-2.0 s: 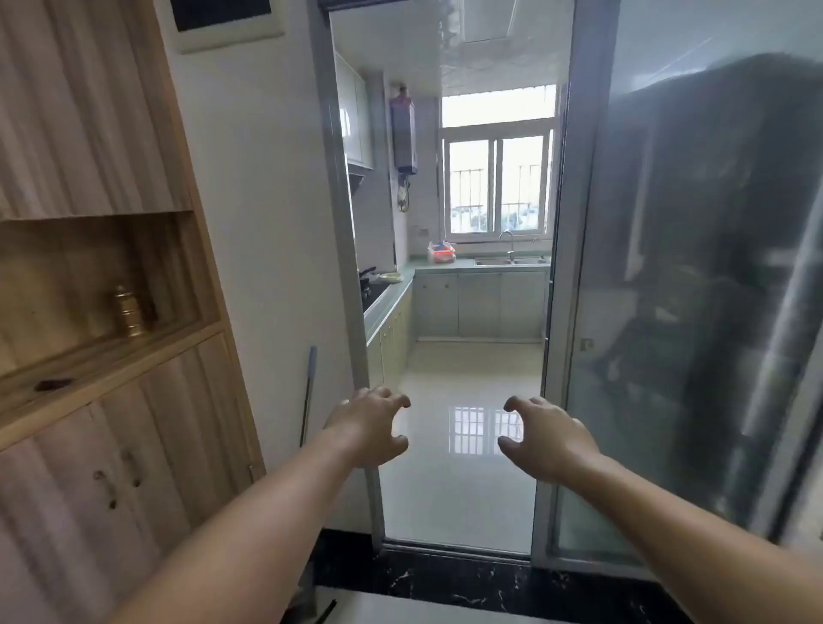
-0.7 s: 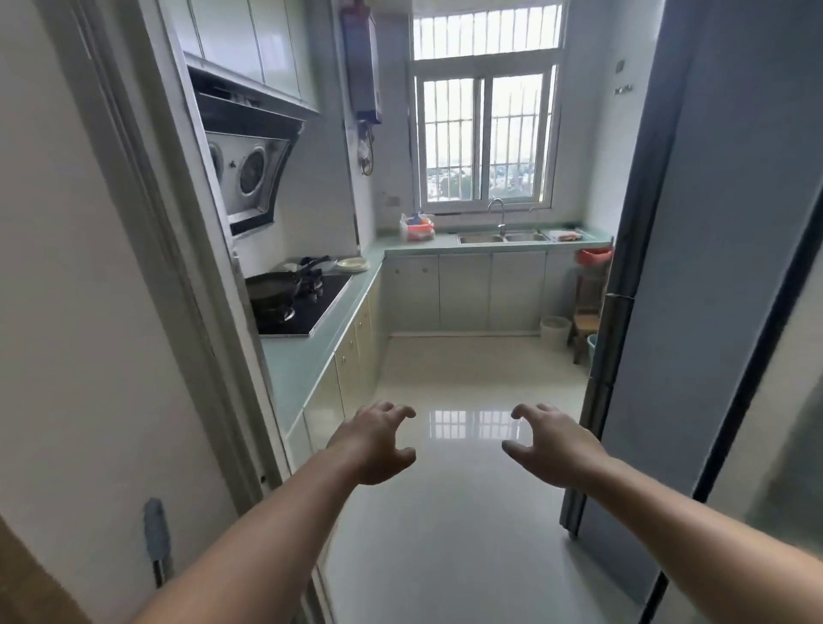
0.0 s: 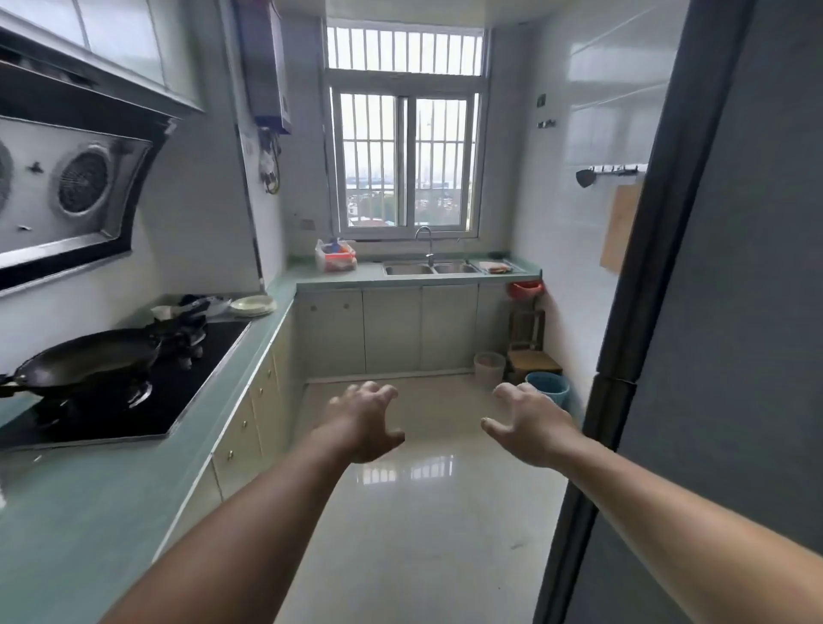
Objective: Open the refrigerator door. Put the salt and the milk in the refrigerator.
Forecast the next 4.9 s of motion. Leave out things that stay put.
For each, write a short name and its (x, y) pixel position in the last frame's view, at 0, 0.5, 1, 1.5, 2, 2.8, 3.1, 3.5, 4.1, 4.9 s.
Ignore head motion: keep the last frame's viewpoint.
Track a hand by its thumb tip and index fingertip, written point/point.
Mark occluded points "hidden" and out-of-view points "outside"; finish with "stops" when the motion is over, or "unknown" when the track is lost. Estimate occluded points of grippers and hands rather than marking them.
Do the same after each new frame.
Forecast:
upper refrigerator door: (669, 193) (669, 193) (669, 193) (669, 193) (773, 191) (753, 201) (679, 188) (607, 187) (535, 190) (491, 196)
left hand: (406, 430)/(398, 385) (441, 336)/(442, 315) (508, 287)/(511, 274) (579, 270)/(586, 262) (675, 273)/(687, 274) (643, 264)/(654, 269) (602, 260)/(613, 264) (537, 248)/(545, 258) (521, 262)/(532, 265) (485, 278)/(483, 274)
right hand: (479, 417)/(493, 391) (480, 328)/(488, 316) (529, 293)/(540, 289) (597, 277)/(610, 276) (683, 245)/(694, 245) (646, 245)/(661, 245) (604, 242)/(618, 240) (542, 242)/(544, 241) (479, 243)/(481, 245) (450, 270)/(456, 275)

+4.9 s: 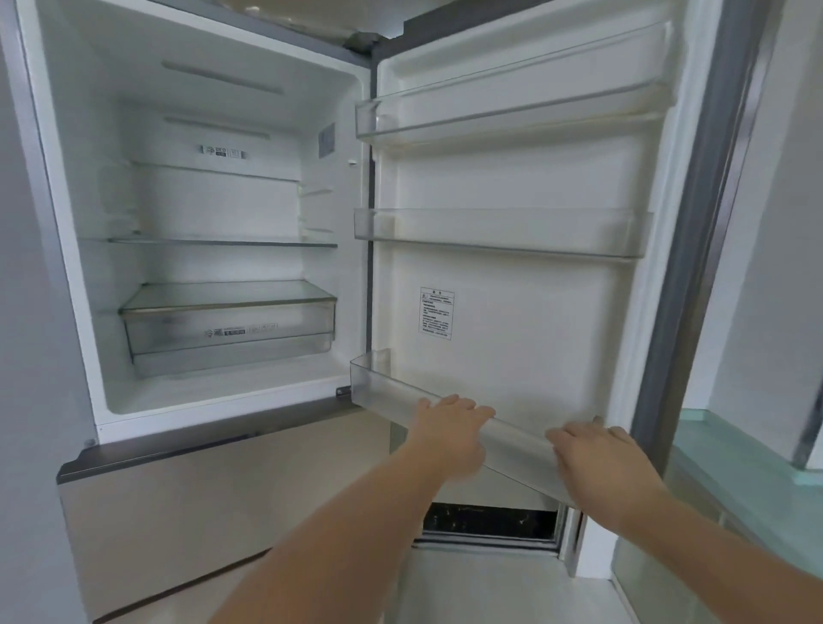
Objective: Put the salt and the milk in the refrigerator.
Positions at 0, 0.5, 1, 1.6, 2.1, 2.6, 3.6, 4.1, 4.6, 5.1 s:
upper refrigerator door: (521, 251) (529, 243) (521, 241) (483, 256) (483, 256) hidden hidden hidden hidden hidden
left hand: (479, 435)/(492, 402) (519, 384)/(525, 377) (525, 388)/(529, 374) (594, 449)/(614, 424) outside unknown
right hand: (564, 447)/(545, 438) (598, 397)/(599, 412) (587, 402)/(587, 394) (695, 508)/(727, 469) unknown

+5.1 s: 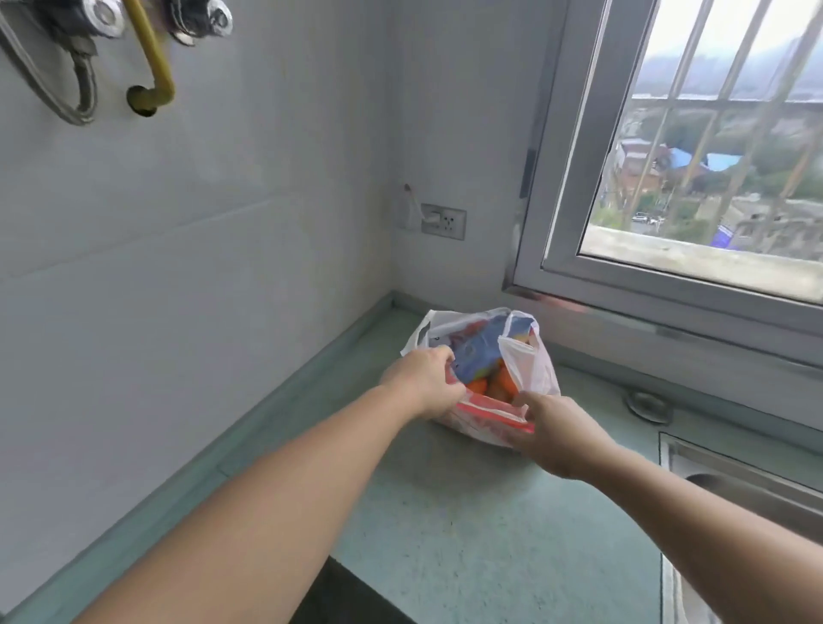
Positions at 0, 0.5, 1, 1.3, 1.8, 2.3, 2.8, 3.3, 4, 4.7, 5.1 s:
blue salt bag: (484, 347) (484, 347) (488, 341) (484, 338) (483, 339) (478, 335) (505, 329) (546, 310) outside hidden hidden
white and green milk carton: hidden hidden hidden (443, 369) (444, 370) (442, 365) (446, 331) (468, 311) outside hidden hidden
left hand: (461, 385)/(454, 362) (456, 356)/(455, 347) (443, 355)/(448, 342) (433, 357)/(443, 343) (441, 359)/(448, 352) (439, 360)/(438, 351) (456, 318)/(448, 314) (469, 290)/(454, 292) outside unknown
right hand: (502, 422)/(512, 415) (469, 369)/(471, 372) (488, 328)/(517, 329) (478, 309)/(495, 336) (475, 318)/(486, 331) (474, 329)/(478, 329) (499, 316)/(505, 315) (540, 301)/(549, 304) outside unknown

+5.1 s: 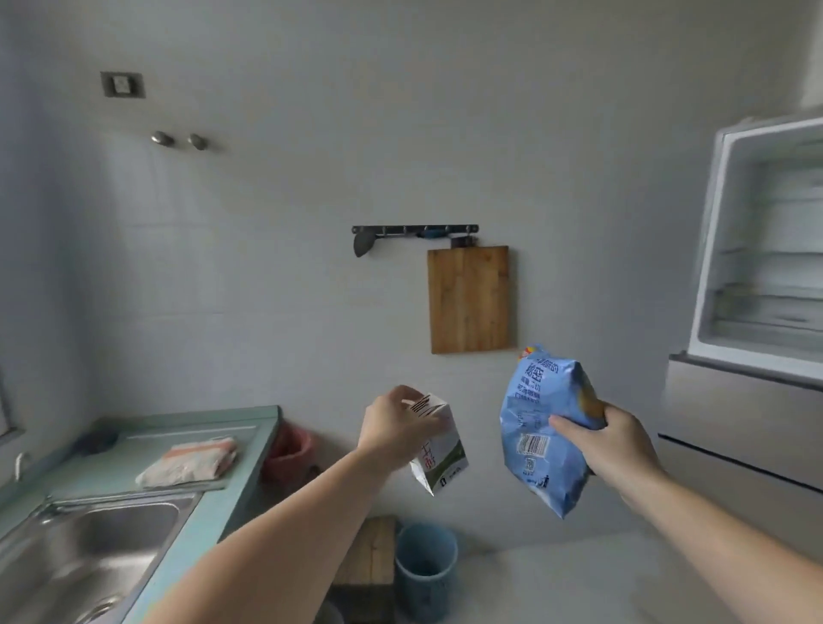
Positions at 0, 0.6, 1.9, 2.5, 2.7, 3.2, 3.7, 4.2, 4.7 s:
blue salt bag: (547, 428) (788, 419) (808, 333) (815, 254) (812, 229) outside (820, 240) (810, 241) (813, 241)
white and green milk carton: (436, 446) (662, 407) (733, 324) (750, 260) (762, 232) (768, 229) (764, 234) stops
left hand: (448, 420)/(427, 399) (675, 386)/(656, 374) (742, 313)/(731, 306) (766, 248)/(756, 241) (782, 218)/(769, 210) (787, 218)/(775, 210) (777, 226)/(770, 218) (763, 221)/(757, 226) (764, 225)/(766, 224)
right hand: (550, 419)/(562, 421) (795, 417)/(805, 419) (816, 332)/(822, 336) outside outside outside outside/(811, 237) outside/(804, 237) outside/(806, 235)

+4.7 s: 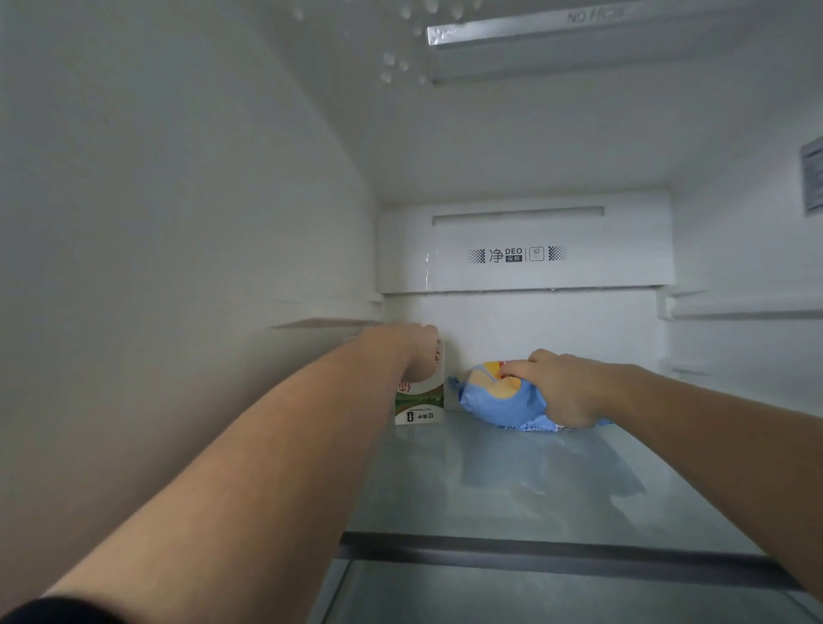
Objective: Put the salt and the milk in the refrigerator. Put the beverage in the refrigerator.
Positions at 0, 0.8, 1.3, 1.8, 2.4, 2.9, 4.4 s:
blue salt bag: (521, 399) (541, 409) (541, 409) (541, 409) (541, 409) hidden hidden
white and green milk carton: (420, 386) (404, 393) (404, 393) (404, 393) (404, 393) hidden hidden
left hand: (418, 350)/(423, 343) (451, 377)/(454, 341) (521, 449)/(480, 411) unknown
right hand: (555, 400)/(499, 374) (547, 418)/(521, 365) (651, 478)/(644, 420) unknown

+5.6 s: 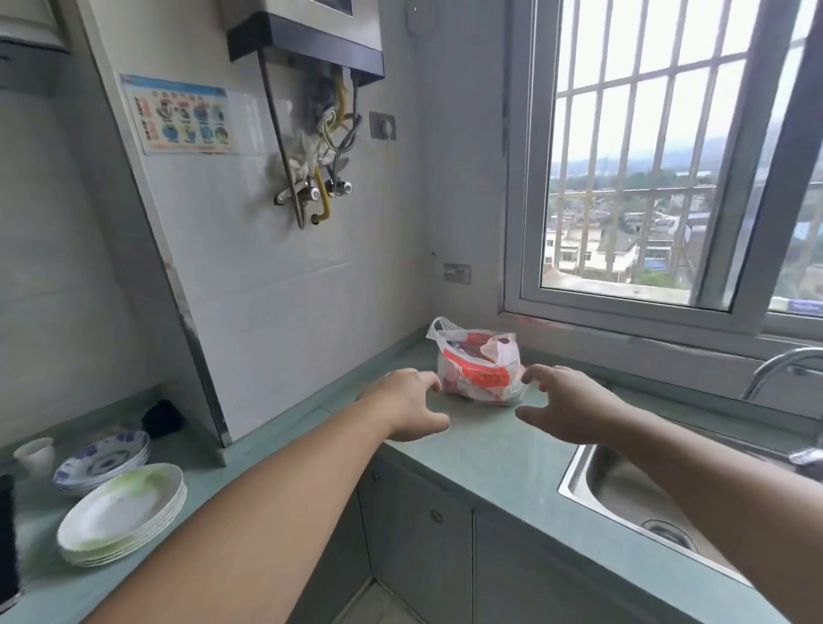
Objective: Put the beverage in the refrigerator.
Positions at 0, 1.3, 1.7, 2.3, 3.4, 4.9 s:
purple drink can: hidden (455, 327) hidden hidden (449, 357) (460, 307)
clear bottle with red cap and label: hidden hidden hidden hidden (458, 380) (479, 316)
left hand: (447, 417)/(442, 387) (458, 330)/(457, 327) (462, 338)/(471, 340) (452, 350)/(460, 342) (445, 349)/(459, 343) (461, 307)/(464, 295)
right hand: (514, 407)/(517, 374) (475, 324)/(482, 318) (471, 336)/(474, 335) (460, 359)/(461, 358) (469, 386)/(469, 386) (479, 303)/(489, 302)

